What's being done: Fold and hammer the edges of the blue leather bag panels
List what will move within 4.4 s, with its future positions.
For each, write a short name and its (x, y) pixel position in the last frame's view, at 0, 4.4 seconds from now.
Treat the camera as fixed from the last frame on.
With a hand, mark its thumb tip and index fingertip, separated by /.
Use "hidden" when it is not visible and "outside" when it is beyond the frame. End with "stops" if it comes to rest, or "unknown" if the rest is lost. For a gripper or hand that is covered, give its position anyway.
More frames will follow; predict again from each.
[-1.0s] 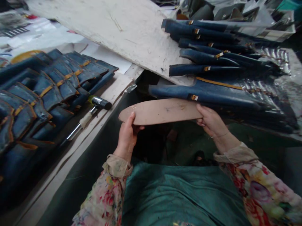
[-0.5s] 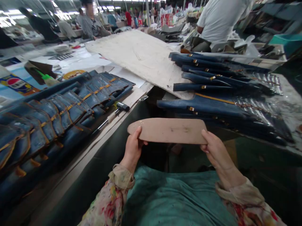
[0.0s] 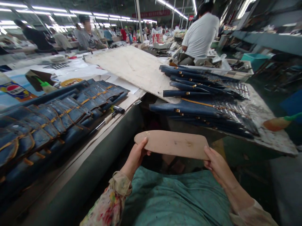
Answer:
tan oblong wooden board: (172, 144) (191, 144)
left hand: (148, 138)/(150, 141) (125, 89)/(126, 88)
right hand: (203, 145)/(202, 152) (226, 94)/(213, 94)

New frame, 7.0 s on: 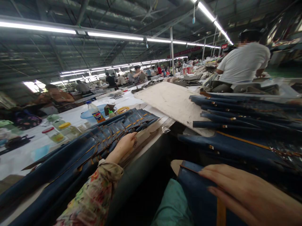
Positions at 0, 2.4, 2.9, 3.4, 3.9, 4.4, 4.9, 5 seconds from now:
blue leather panel with yellow seams: (208, 198) (207, 183) (207, 183) (216, 200) (203, 192) (202, 189) stops

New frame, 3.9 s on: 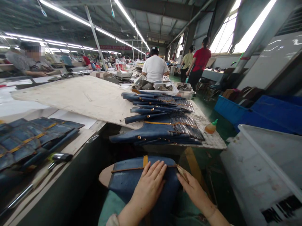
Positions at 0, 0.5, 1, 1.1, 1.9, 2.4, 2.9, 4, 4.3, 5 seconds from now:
blue leather panel with yellow seams: (142, 179) (141, 177) (140, 178) (140, 177) (142, 179) (144, 179) (143, 180) (144, 180) (144, 179) (148, 182)
wood-handled seam scraper: (183, 174) (185, 189) (183, 190) (183, 190) (205, 176) (187, 186) (188, 181) (185, 174) (179, 172) (160, 174)
left hand: (164, 179)/(168, 165) (160, 178)/(166, 171) (156, 179)/(163, 171) (158, 177)/(164, 170) (177, 178)/(177, 169) (172, 179)/(176, 173) (173, 180)/(177, 171) (172, 182)/(174, 171) (168, 181)/(172, 173) (151, 182)/(156, 171)
right hand: (178, 173)/(174, 165) (182, 192)/(177, 179) (182, 193)/(177, 180) (182, 193)/(176, 180) (207, 181)/(202, 173) (192, 194)/(183, 180) (194, 182)/(188, 170) (192, 177)/(183, 165) (183, 180)/(177, 168) (165, 178)/(157, 172)

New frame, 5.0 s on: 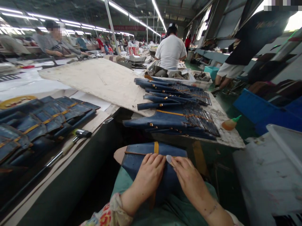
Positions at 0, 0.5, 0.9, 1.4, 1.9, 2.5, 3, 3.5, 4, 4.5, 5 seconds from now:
blue leather panel with yellow seams: (156, 166) (155, 171) (157, 173) (157, 171) (156, 168) (157, 171) (154, 173) (156, 171) (157, 171) (155, 172) (157, 173)
metal-handled mallet: (67, 147) (67, 147) (67, 147) (67, 147) (67, 147) (67, 147) (67, 147) (67, 147) (67, 147) (66, 149) (82, 154)
wood-handled seam scraper: (172, 162) (164, 162) (166, 165) (161, 164) (160, 161) (166, 161) (154, 157) (139, 157) (124, 155) (156, 161) (171, 166)
left hand: (162, 167)/(168, 159) (149, 171)/(155, 159) (150, 172)/(154, 160) (152, 167)/(156, 163) (151, 169)/(157, 161) (149, 168)/(154, 161) (142, 168)/(148, 159) (132, 165)/(137, 155) (122, 164)/(123, 155) (53, 171)/(55, 161) (70, 179)/(72, 186)
right hand: (177, 167)/(169, 159) (167, 166)/(160, 159) (167, 167)/(161, 161) (164, 165)/(158, 163) (165, 164)/(158, 158) (171, 165)/(164, 158) (160, 162)/(151, 159) (145, 160)/(137, 158) (131, 159)/(123, 157) (168, 167)/(154, 164) (178, 175)/(167, 168)

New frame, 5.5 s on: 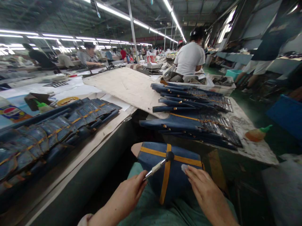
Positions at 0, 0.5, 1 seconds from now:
metal-handled mallet: (156, 168) (155, 160) (156, 163)
left hand: (146, 181)/(149, 174) (145, 175)/(148, 168) (149, 176)/(151, 175)
right hand: (193, 180)/(184, 169) (192, 180)/(184, 170) (196, 185)/(186, 173)

